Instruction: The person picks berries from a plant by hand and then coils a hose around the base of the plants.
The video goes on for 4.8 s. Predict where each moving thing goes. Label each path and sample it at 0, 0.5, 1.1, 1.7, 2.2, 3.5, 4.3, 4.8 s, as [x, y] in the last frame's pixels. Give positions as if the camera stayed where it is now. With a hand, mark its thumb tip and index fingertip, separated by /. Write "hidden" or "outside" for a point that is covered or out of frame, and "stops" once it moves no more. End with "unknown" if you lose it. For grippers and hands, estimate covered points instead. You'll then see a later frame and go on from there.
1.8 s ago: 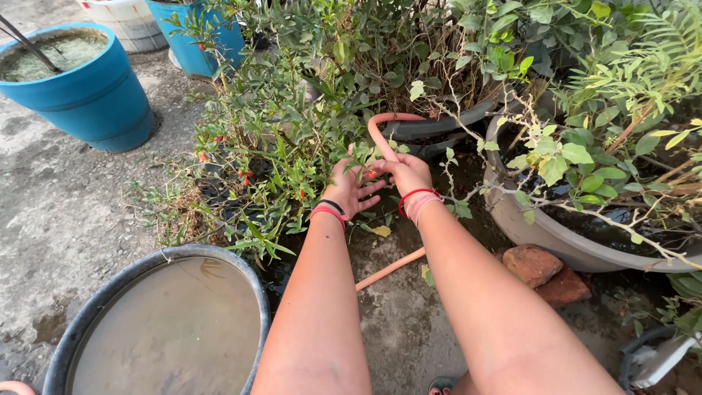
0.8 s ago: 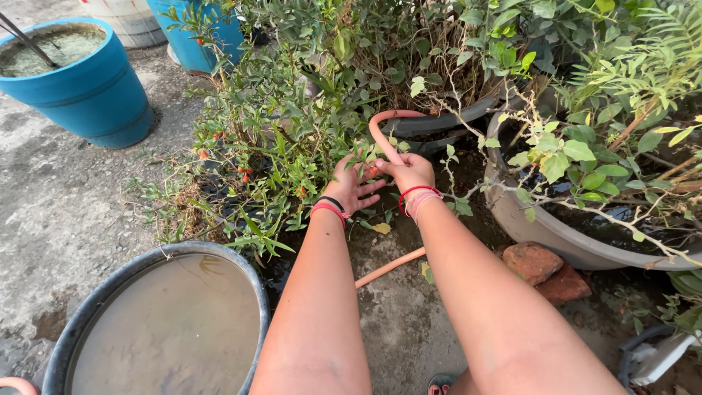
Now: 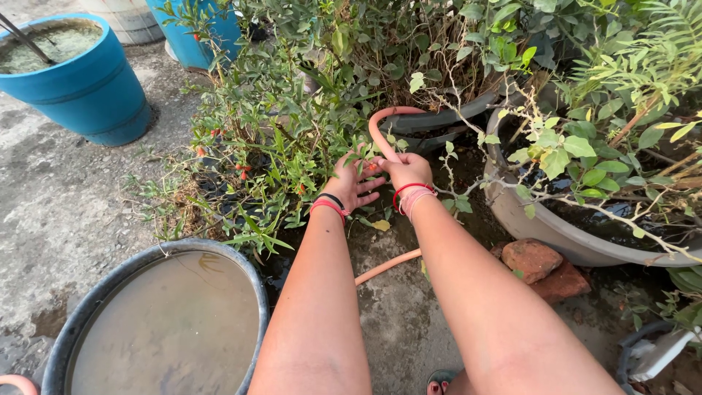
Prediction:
orange garden hose: [385, 146] [385, 146] [385, 148] [381, 143] [386, 151] [378, 172] [391, 188] [389, 186]
left hand: [355, 146]/[375, 160] [355, 145]/[377, 159] [357, 144]/[378, 160] [359, 152]/[379, 162] [371, 150]/[378, 166] [380, 148]/[400, 160] [396, 171]/[404, 189] [387, 169]/[400, 183]
right hand: [380, 161]/[387, 163] [384, 161]/[390, 162] [384, 161]/[391, 163] [385, 145]/[377, 159] [385, 157]/[374, 168] [423, 135]/[417, 130] [408, 141]/[409, 145] [395, 137]/[402, 124]

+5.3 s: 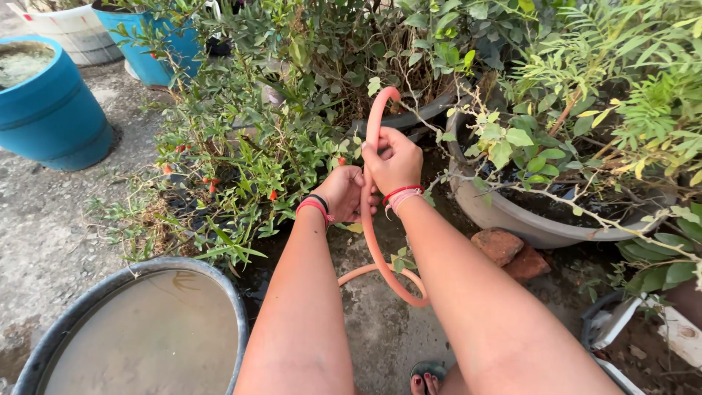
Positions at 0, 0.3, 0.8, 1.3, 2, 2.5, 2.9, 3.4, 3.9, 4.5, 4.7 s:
orange garden hose: [366, 189] [371, 191] [373, 193] [379, 194] [389, 198] [391, 184] [380, 188] [393, 185] [388, 185] [367, 192] [367, 196]
left hand: [364, 181]/[373, 191] [372, 175]/[384, 187] [374, 174]/[387, 186] [382, 177]/[391, 187] [393, 184]/[394, 187] [394, 159]/[387, 164] [385, 160]/[376, 163] [377, 180]/[387, 183] [391, 189]/[395, 193] [369, 176]/[376, 179] [375, 187]/[382, 182]
right hand: [366, 145]/[370, 137] [383, 136]/[395, 129] [389, 136]/[402, 132] [408, 141]/[416, 145] [412, 158]/[433, 165] [404, 150]/[377, 174] [374, 188]/[363, 177] [404, 155]/[406, 148] [399, 152]/[397, 153] [371, 172]/[368, 186] [373, 174]/[368, 185]

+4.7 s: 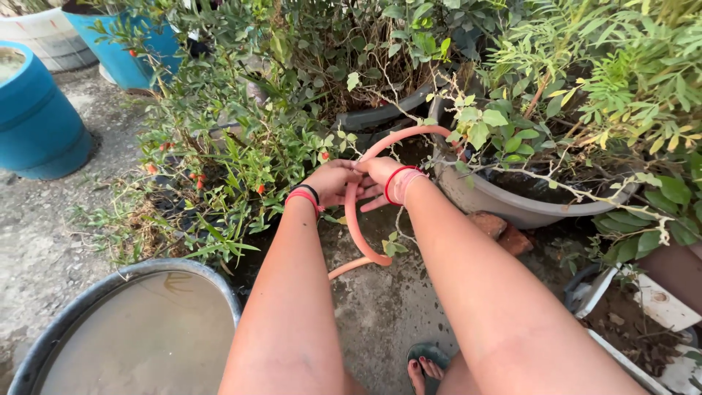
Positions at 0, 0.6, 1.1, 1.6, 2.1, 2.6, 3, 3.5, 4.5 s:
left hand: [360, 177]/[366, 172] [357, 182]/[357, 170] [361, 200]/[364, 198] [353, 214]/[352, 204] [354, 214]/[353, 203] [357, 214]/[351, 205] [361, 218]/[354, 203] [356, 215]/[355, 202] [356, 216]/[356, 205]
right hand: [356, 165]/[353, 176] [356, 164]/[359, 179] [346, 182]/[361, 200] [351, 201]/[354, 204] [351, 201]/[353, 203] [344, 194]/[354, 216] [354, 206]/[357, 215] [357, 212]/[359, 215] [361, 214]/[358, 215]

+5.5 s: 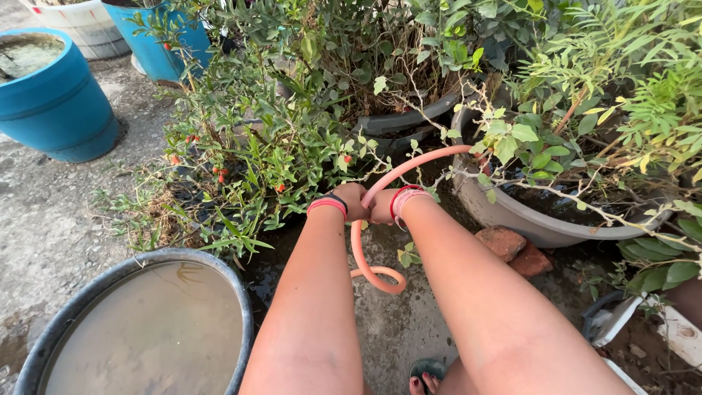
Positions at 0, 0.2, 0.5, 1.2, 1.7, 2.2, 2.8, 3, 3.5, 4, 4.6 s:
left hand: [372, 221]/[370, 211] [371, 221]/[369, 210] [370, 221]/[369, 210] [365, 208]/[366, 161] [365, 207]/[369, 153] [368, 210]/[367, 161] [369, 212]/[367, 166] [368, 214]/[367, 167] [367, 214]/[370, 174] stops
right hand: [376, 220]/[372, 222] [378, 219]/[373, 221] [378, 220]/[374, 223] [377, 175]/[378, 172] [374, 163]/[389, 126] [381, 151]/[408, 105] [380, 152]/[397, 126] [379, 152]/[393, 129] [404, 129]/[410, 131] [406, 115]/[408, 113] [408, 137]/[404, 134]

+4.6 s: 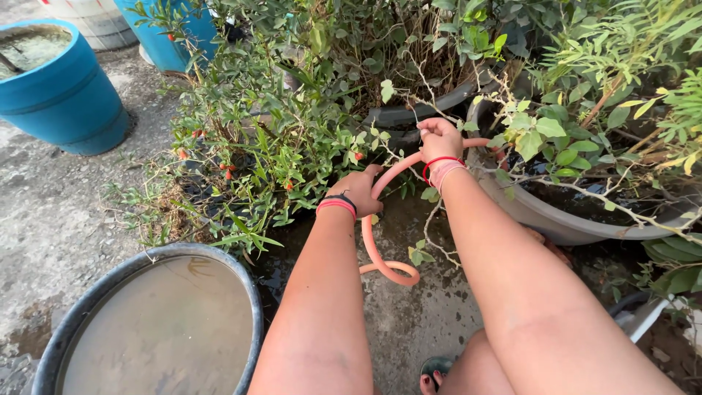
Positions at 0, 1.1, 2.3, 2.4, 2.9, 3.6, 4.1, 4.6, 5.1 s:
right hand: [423, 129]/[419, 126] [418, 130]/[428, 88] [411, 140]/[418, 129] [414, 136]/[413, 129] [437, 129]/[432, 129] [421, 124]/[425, 119] [416, 129]/[414, 126] [399, 144]/[396, 143] [399, 146]/[401, 146]

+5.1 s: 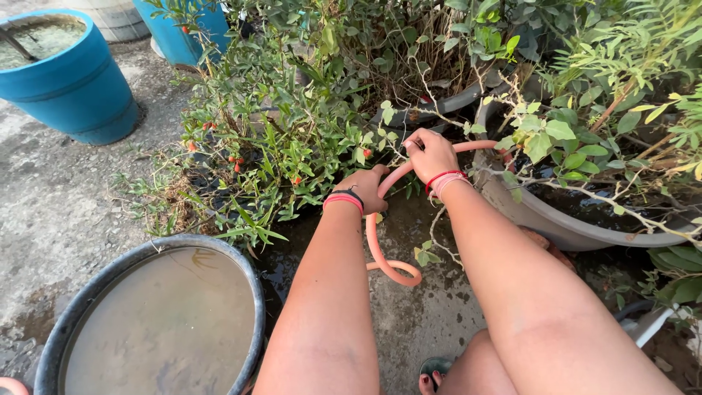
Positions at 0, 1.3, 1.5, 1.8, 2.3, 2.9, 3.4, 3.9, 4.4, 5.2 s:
right hand: [409, 145]/[410, 145] [400, 152]/[399, 151] [397, 149]/[397, 146] [399, 156]/[401, 154] [395, 160]/[398, 161] [402, 161]/[399, 162] [395, 165]/[393, 165] [390, 165]/[384, 162] [393, 169]/[387, 167] [395, 168]/[395, 171]

